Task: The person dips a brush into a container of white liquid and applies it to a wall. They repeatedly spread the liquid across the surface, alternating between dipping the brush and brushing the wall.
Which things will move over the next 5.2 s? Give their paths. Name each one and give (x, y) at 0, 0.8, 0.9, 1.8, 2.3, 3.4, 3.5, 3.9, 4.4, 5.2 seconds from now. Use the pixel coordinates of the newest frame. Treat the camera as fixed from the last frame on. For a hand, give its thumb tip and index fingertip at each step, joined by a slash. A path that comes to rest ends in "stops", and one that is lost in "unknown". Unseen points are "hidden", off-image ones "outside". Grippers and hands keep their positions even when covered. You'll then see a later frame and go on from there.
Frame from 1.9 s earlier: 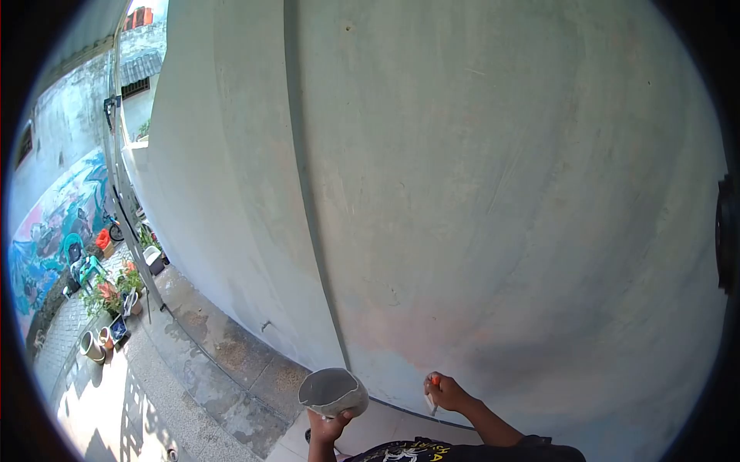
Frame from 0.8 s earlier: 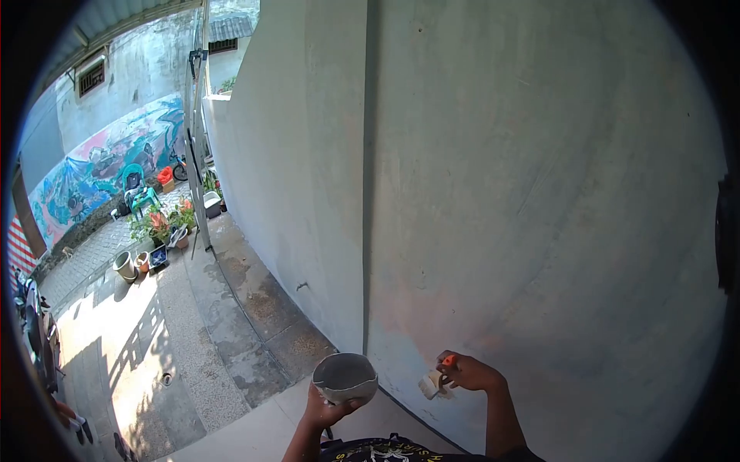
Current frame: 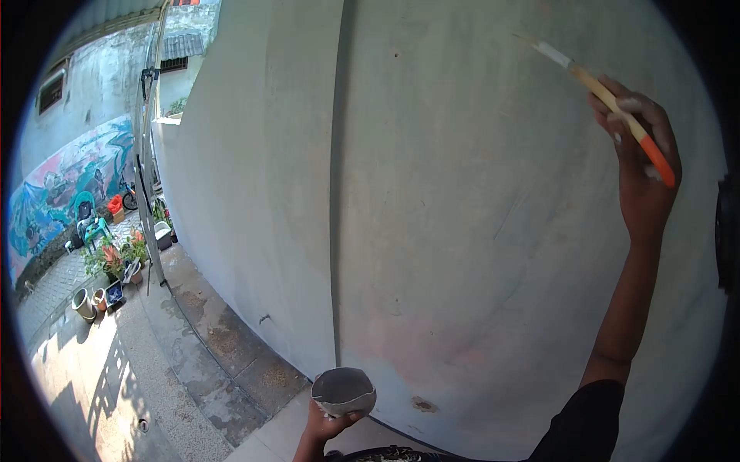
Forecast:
gray plastic paint container: (343, 393) (324, 365) (320, 363) (318, 362) (306, 367) (289, 378) (288, 380) (302, 383) (298, 389) (305, 399)
orange-tipped wooden paintbrush: (592, 85) (464, 162) (489, 37) (422, 84) (391, 150) (396, 262) (411, 277) outside (402, 239) (473, 13)
left hand: (360, 414)/(346, 381) (327, 381)/(326, 363) (326, 377)/(324, 360) (323, 380)/(319, 361) (317, 384)/(314, 359) (304, 399)/(299, 372) (302, 401)/(296, 375) (316, 403)/(310, 376) (314, 410)/(307, 382) (320, 424)/(315, 390)
right hand: (622, 111)/(616, 110) (453, 156)/(471, 151) (483, 20)/(495, 18) (415, 66)/(424, 64) (394, 180)/(398, 176) (390, 282)/(397, 276) (397, 265)/(404, 265) outside (389, 281)/(386, 281) (418, 30)/(454, 34)

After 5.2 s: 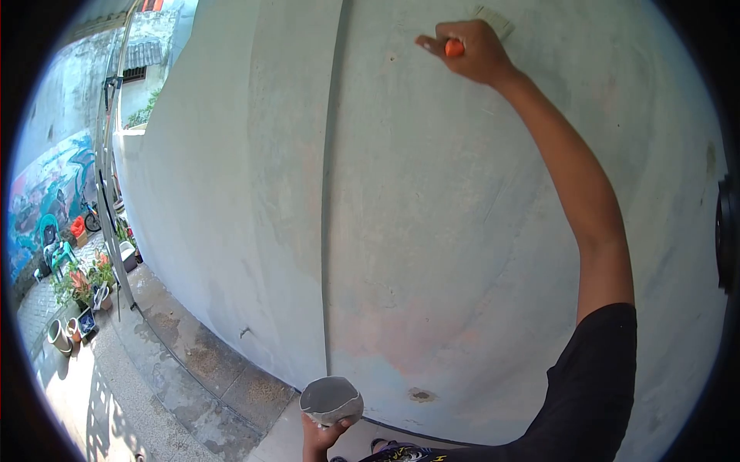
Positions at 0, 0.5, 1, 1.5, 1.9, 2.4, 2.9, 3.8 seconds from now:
gray plastic paint container: (331, 401) (320, 412) (333, 400) (313, 396) (307, 389) (317, 369) (321, 360) (310, 356)
orange-tipped wooden paintbrush: (476, 35) (399, 299) outside (437, 254) (510, 45) (482, 200) (500, 93) (557, 34)
left hand: (353, 421)/(336, 391) (345, 430)/(325, 403) (356, 420)/(339, 391) (332, 415)/(316, 387) (325, 411)/(310, 380) (331, 390)/(319, 359) (333, 381)/(325, 353) (321, 375)/(311, 352)
right hand: (425, 45)/(457, 51) (376, 265)/(403, 281) outside (413, 283)/(438, 279) outside/(510, 19) (519, 194)/(500, 213) (513, 49)/(510, 76) outside/(571, 8)

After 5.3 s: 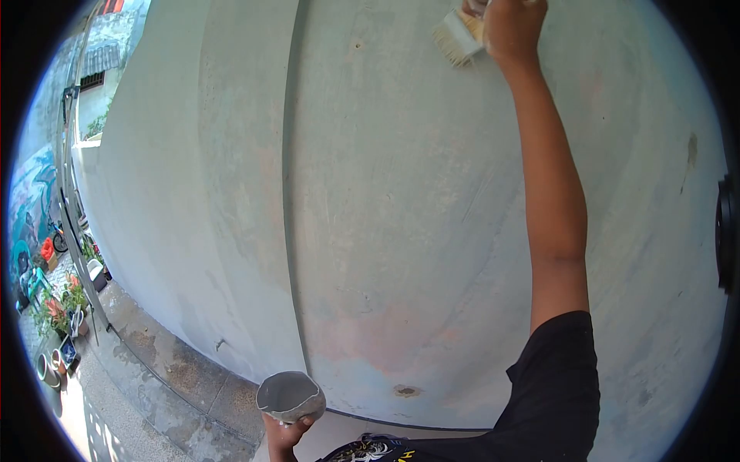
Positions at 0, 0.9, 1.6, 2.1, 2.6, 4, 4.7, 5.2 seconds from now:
gray plastic paint container: (290, 396) (290, 411) (290, 426) (259, 426) (255, 417) (445, 448) outside outside
orange-tipped wooden paintbrush: (475, 25) (463, 31) (301, 33) (338, 74) (343, 94) hidden hidden outside
left hand: (313, 417)/(293, 385) (315, 428)/(293, 403) (317, 443)/(293, 415) (278, 442)/(251, 423) (277, 437)/(248, 412) outside/(440, 431) outside outside
right hand: outside outside/(483, 5) (253, 41)/(293, 48) (274, 80)/(299, 86) (292, 85)/(334, 96) outside outside outside

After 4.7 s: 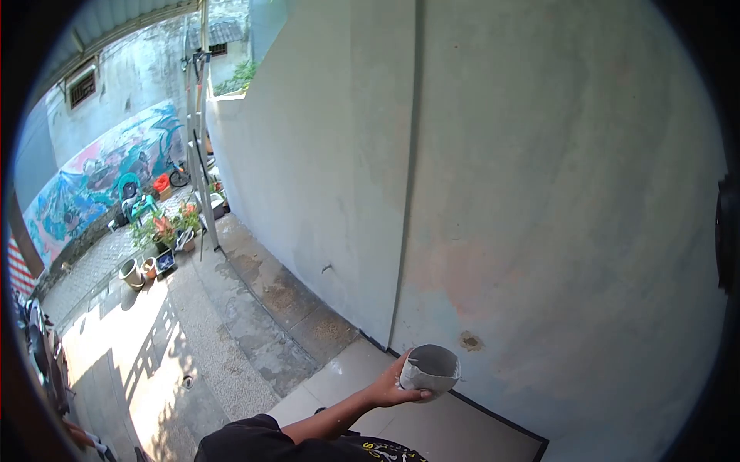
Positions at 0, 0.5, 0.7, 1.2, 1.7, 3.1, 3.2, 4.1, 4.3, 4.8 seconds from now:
gray plastic paint container: (430, 372) (255, 315) (240, 291) (312, 294) (309, 293) (414, 369) (415, 368) (425, 355) (425, 338) (430, 343)
orange-tipped wooden paintbrush: hidden (407, 394) (373, 382) outside outside hidden hidden hidden hidden outside
left hand: (426, 395)/(431, 356) (263, 332)/(251, 308) (247, 306)/(239, 286) (305, 312)/(318, 291) (302, 309)/(315, 288) (407, 390)/(421, 364) unknown
right hand: (451, 444)/(452, 448) (413, 390)/(412, 391) (392, 383)/(385, 384) outside outside outside outside outside outside outside

